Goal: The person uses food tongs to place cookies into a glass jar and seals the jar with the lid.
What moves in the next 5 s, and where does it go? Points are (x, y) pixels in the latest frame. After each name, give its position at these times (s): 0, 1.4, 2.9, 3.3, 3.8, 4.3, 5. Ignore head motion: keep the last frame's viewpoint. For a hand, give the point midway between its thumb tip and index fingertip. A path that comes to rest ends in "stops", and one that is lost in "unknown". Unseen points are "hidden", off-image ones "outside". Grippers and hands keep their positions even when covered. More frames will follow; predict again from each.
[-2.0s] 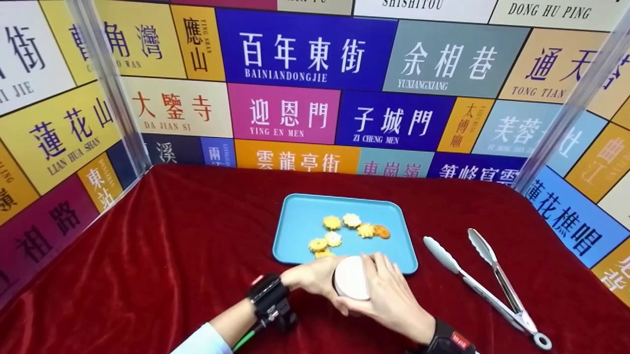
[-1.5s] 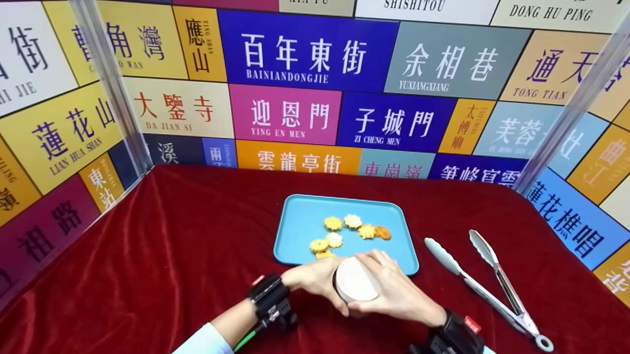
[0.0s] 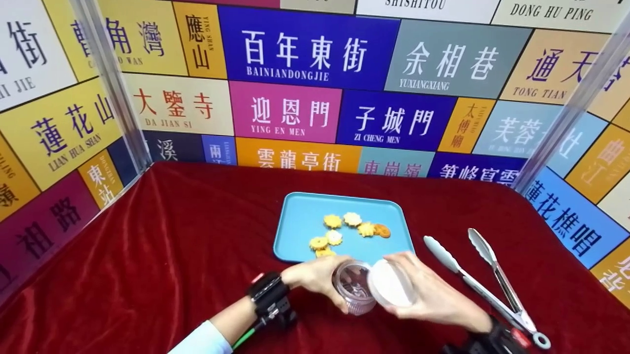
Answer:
white round jar lid: (391, 283) (407, 315) stops
metal tongs with pale blue tips: (488, 287) (488, 284) (454, 252) (441, 241) (432, 240) (432, 242) (449, 249)
right hand: (390, 278) (490, 278) (452, 247) (437, 240) (429, 237) (431, 243) (446, 248)

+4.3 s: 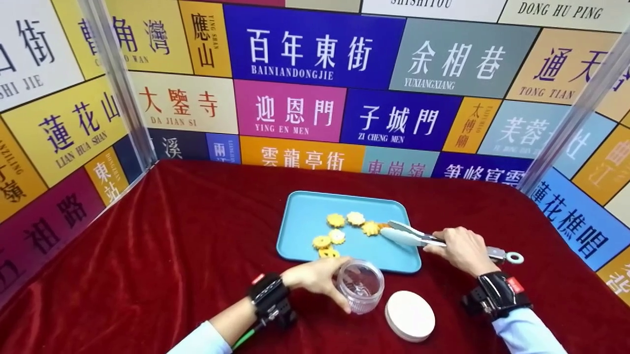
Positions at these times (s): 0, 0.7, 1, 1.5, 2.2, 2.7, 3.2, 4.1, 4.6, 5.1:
metal tongs with pale blue tips: (436, 242) (453, 250) (457, 257) (449, 270) (435, 281) (434, 282) (433, 282) (453, 257) (441, 254) (426, 250)
orange-brown cookie: (384, 226) (386, 239) (383, 244) (374, 261) (360, 279) (361, 283) (357, 297) stops
right hand: (434, 243) (449, 249) (454, 256) (449, 270) (431, 281) (430, 281) (431, 282) (445, 254) (435, 248) (419, 249)

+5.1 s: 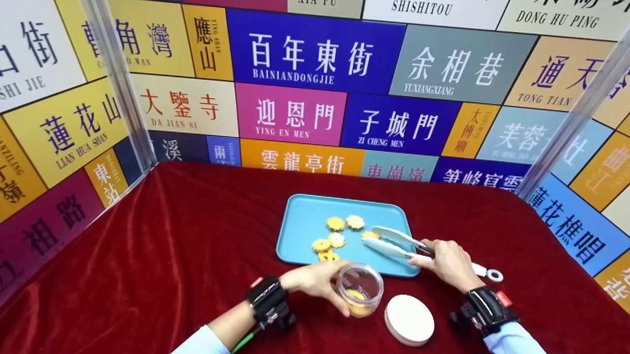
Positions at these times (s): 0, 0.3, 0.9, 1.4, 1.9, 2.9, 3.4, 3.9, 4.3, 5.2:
metal tongs with pale blue tips: (425, 254) (425, 254) (429, 258) (437, 263) (448, 269) (439, 285) (435, 287) (433, 289) (432, 271) (414, 249)
yellow flower-shaped cookie: (370, 237) (370, 236) (372, 238) (376, 241) (380, 244) (364, 274) (360, 279) (357, 296) stops
right hand: (418, 253) (419, 253) (423, 251) (432, 258) (443, 265) (437, 283) (432, 285) (429, 285) (427, 269) (409, 245)

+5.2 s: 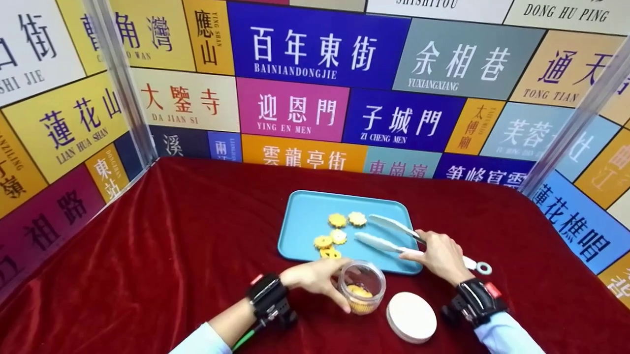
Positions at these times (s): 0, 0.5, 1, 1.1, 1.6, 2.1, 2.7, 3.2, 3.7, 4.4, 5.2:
metal tongs with pale blue tips: (416, 246) (407, 237) (406, 237) (406, 237) (411, 240) (424, 249) (443, 267) (449, 279) (442, 286) (437, 287) (425, 255)
pale cream flower-shaped cookie: (357, 218) (357, 218) (356, 219) (356, 219) (358, 220) (366, 227) (375, 245) (377, 263) (370, 277) (355, 288) (355, 288)
right hand: (412, 242) (404, 235) (400, 235) (400, 235) (406, 235) (422, 246) (439, 266) (448, 278) (441, 286) (431, 283) (419, 251)

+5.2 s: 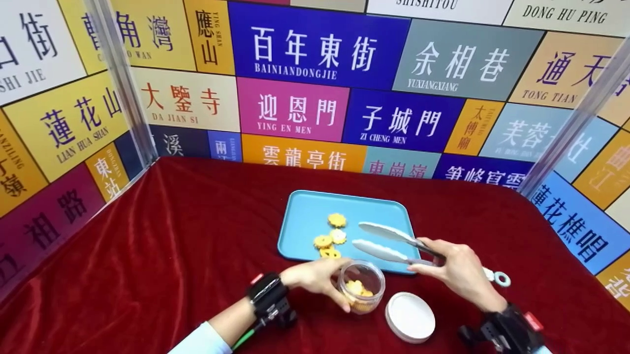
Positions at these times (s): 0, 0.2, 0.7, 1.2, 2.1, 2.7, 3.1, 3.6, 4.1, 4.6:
metal tongs with pale blue tips: (424, 255) (416, 255) (401, 250) (396, 245) (398, 243) (415, 247) (424, 252) (434, 262) (439, 276) (435, 286)
small round cream-topped cookie: (339, 236) (339, 236) (339, 236) (339, 236) (338, 236) (349, 235) (353, 237) (359, 244) (363, 262) (362, 279)
right hand: (419, 251) (410, 252) (394, 250) (390, 246) (391, 243) (410, 245) (421, 251) (433, 261) (440, 275) (436, 284)

